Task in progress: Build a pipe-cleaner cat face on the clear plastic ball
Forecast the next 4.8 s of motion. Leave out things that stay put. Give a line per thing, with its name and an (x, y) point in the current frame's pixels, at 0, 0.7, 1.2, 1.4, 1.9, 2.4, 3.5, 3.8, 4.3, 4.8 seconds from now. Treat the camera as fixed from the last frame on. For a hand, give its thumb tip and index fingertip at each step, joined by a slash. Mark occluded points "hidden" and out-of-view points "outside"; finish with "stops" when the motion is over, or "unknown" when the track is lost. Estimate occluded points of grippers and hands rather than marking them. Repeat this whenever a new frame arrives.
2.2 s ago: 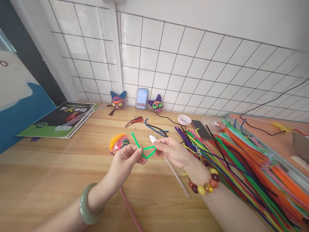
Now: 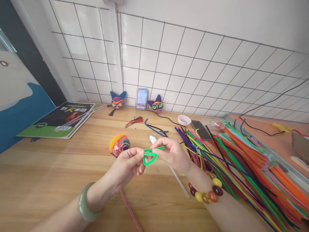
left hand: (145, 152)/(144, 160) (146, 151)/(144, 159) (147, 152)/(146, 160) (147, 152)/(146, 161) (148, 154)/(148, 158) (147, 153)/(147, 156) (148, 154)/(150, 162) (147, 153)/(147, 162) (147, 151)/(147, 157) (149, 155)/(151, 160)
right hand: (151, 150)/(153, 151) (152, 153)/(151, 153) (151, 154)/(143, 154) (151, 154)/(144, 154) (151, 153)/(147, 153) (153, 155)/(147, 156) (151, 156)/(143, 157) (150, 157)/(141, 151) (153, 152)/(148, 152) (152, 151)/(148, 152)

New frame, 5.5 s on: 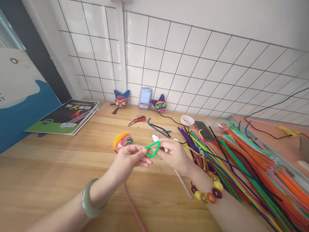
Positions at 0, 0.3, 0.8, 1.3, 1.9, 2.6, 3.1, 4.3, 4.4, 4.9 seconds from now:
left hand: (151, 149)/(150, 152) (150, 149)/(151, 152) (147, 149)/(149, 150) (145, 146)/(145, 147) (144, 152)/(148, 153) (143, 154)/(149, 151) (142, 154)/(149, 150) (146, 146)/(147, 146) (146, 147)/(148, 146) (148, 148)/(148, 148)
right hand: (155, 149)/(151, 154) (154, 150)/(149, 152) (151, 151)/(147, 151) (160, 143)/(155, 142) (151, 153)/(150, 157) (147, 152)/(146, 153) (147, 152)/(147, 155) (149, 150)/(154, 160) (149, 151)/(153, 160) (151, 151)/(157, 158)

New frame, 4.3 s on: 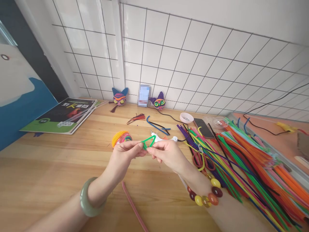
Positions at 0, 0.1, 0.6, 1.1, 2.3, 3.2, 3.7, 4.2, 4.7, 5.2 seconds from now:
green pipe cleaner triangle: (149, 142) (149, 142) (151, 143) (153, 147) (153, 147) (153, 148) (154, 146) (152, 145) (153, 143) (154, 149)
left hand: (144, 144)/(146, 144) (145, 145)/(147, 144) (147, 147)/(147, 146) (149, 151)/(150, 150) (149, 151)/(149, 149) (149, 151)/(148, 147) (149, 151)/(148, 147) (146, 148)/(146, 142) (149, 151)/(151, 147) (149, 150)/(150, 150)
right hand: (147, 148)/(153, 158) (148, 149)/(152, 158) (150, 149)/(156, 156) (152, 154)/(158, 159) (148, 148)/(150, 152) (150, 150)/(150, 156) (151, 148)/(150, 153) (147, 150)/(146, 151) (149, 149)/(147, 152) (152, 145)/(152, 149)

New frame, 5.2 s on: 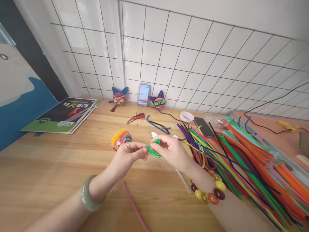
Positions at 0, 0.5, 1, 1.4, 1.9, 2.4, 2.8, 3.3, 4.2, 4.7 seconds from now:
green pipe cleaner triangle: (154, 148) (154, 148) (147, 141) (149, 143) (150, 143) (150, 143) (149, 141) (148, 142) (148, 142) (150, 145)
left hand: (149, 149)/(150, 149) (150, 150)/(151, 152) (144, 143)/(144, 145) (145, 145)/(147, 144) (146, 145)/(147, 146) (146, 145)/(147, 146) (145, 143)/(146, 145) (144, 143)/(145, 144) (144, 142)/(144, 146) (145, 143)/(146, 147)
right hand: (152, 145)/(152, 148) (151, 145)/(152, 151) (149, 149)/(152, 158) (149, 150)/(155, 159) (150, 152)/(154, 159) (150, 152)/(155, 158) (150, 149)/(156, 158) (151, 149)/(154, 158) (149, 151)/(152, 160) (150, 153)/(149, 156)

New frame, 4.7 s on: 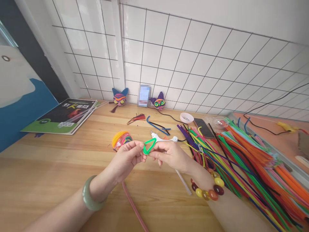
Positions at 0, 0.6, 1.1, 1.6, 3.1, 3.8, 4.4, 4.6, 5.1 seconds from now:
green pipe cleaner triangle: (150, 146) (152, 152) (154, 144) (152, 145) (151, 144) (148, 143) stops
left hand: (146, 144)/(146, 148) (148, 149)/(148, 154) (144, 150)/(145, 139) (146, 155)/(151, 149) (147, 146)/(149, 150) (144, 144)/(148, 147) stops
right hand: (150, 154)/(149, 157) (150, 160)/(145, 159) (152, 152)/(151, 153) (148, 151)/(149, 155) (151, 151)/(152, 158) (148, 146)/(149, 150) (149, 148)/(149, 152) (150, 149)/(149, 152) (149, 144)/(152, 154)

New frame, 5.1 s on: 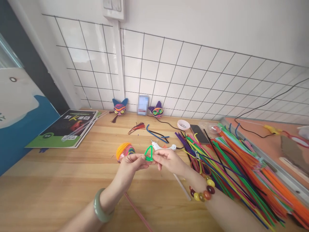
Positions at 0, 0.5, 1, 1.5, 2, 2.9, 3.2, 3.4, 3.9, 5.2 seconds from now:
green pipe cleaner triangle: (149, 154) (153, 157) (154, 157) (155, 159) (153, 163) (152, 161) (151, 158) (150, 157) (150, 155) (153, 160)
long green pipe cleaner: hidden hidden hidden hidden hidden (205, 159) (212, 147) (210, 147) (208, 158) (188, 177)
left hand: (148, 156)/(151, 158) (152, 159)/(155, 162) (152, 158)/(155, 164) (154, 162)/(155, 166) (154, 162)/(152, 167) (153, 163)/(150, 165) (152, 163)/(151, 165) (151, 161)/(151, 164) (150, 158)/(151, 161) (154, 164)/(156, 167)
right hand: (152, 156)/(154, 164) (152, 162)/(155, 169) (153, 162)/(155, 170) (153, 165)/(156, 173) (190, 160)/(185, 159) (195, 139)/(195, 137) (206, 130)/(209, 126) (206, 128)/(206, 125) (188, 141)/(183, 141) (158, 166)/(156, 168)

